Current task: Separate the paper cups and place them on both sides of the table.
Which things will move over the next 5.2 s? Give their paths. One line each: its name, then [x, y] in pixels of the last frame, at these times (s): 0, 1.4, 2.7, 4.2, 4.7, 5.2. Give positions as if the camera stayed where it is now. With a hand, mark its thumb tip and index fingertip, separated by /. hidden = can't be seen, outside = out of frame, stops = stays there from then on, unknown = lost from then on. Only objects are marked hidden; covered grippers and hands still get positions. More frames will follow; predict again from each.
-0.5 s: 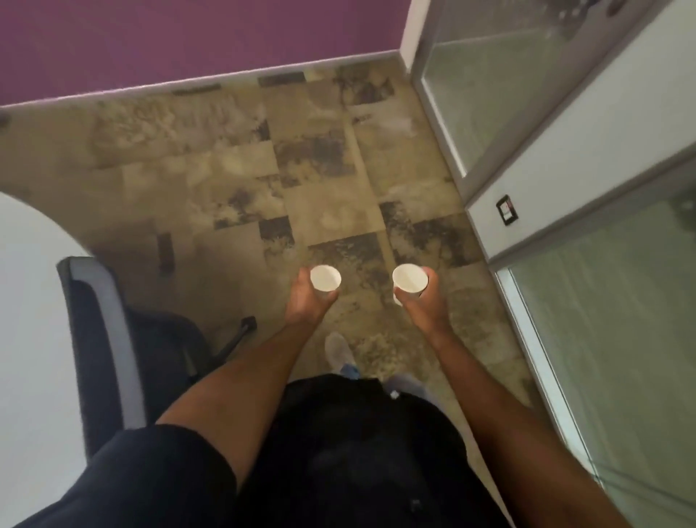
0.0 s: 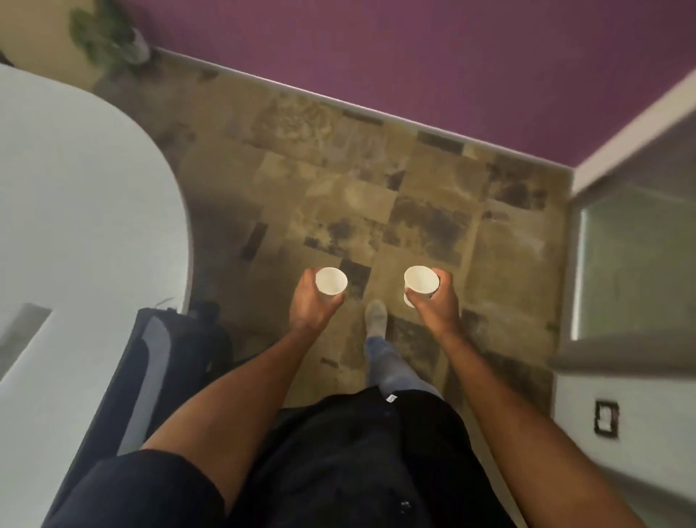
white paper cup: [421, 283] [126, 131] [30, 266] [41, 272] stops
white paper cup: [331, 283] [108, 208] [98, 251] [28, 98] outside outside
left hand: [347, 292]/[321, 274] [121, 194]/[94, 218] [90, 236]/[100, 266] [49, 92]/[21, 116] [21, 43]/outside outside
right hand: [407, 294]/[430, 275] [129, 139]/[117, 120] [41, 250]/[9, 268] [33, 90]/[19, 96] [1, 37]/outside outside

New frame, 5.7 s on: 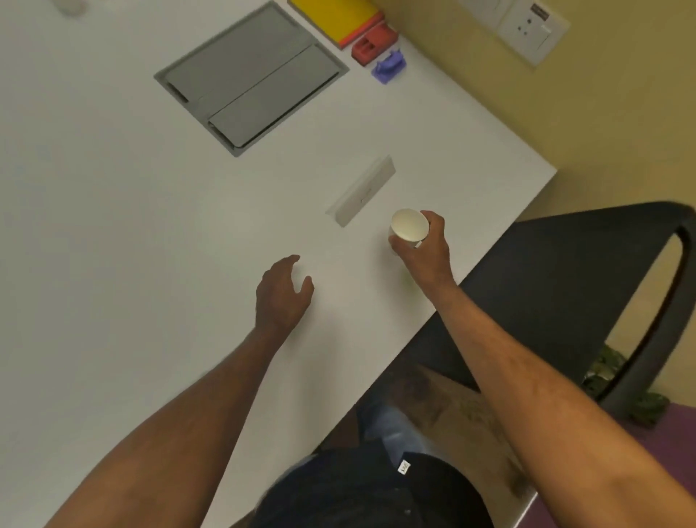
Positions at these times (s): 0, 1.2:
white paper cup: [409, 228] [409, 134]
left hand: [307, 281]/[295, 259] [315, 237]/[294, 217]
right hand: [391, 238]/[419, 214] [398, 146]/[416, 128]

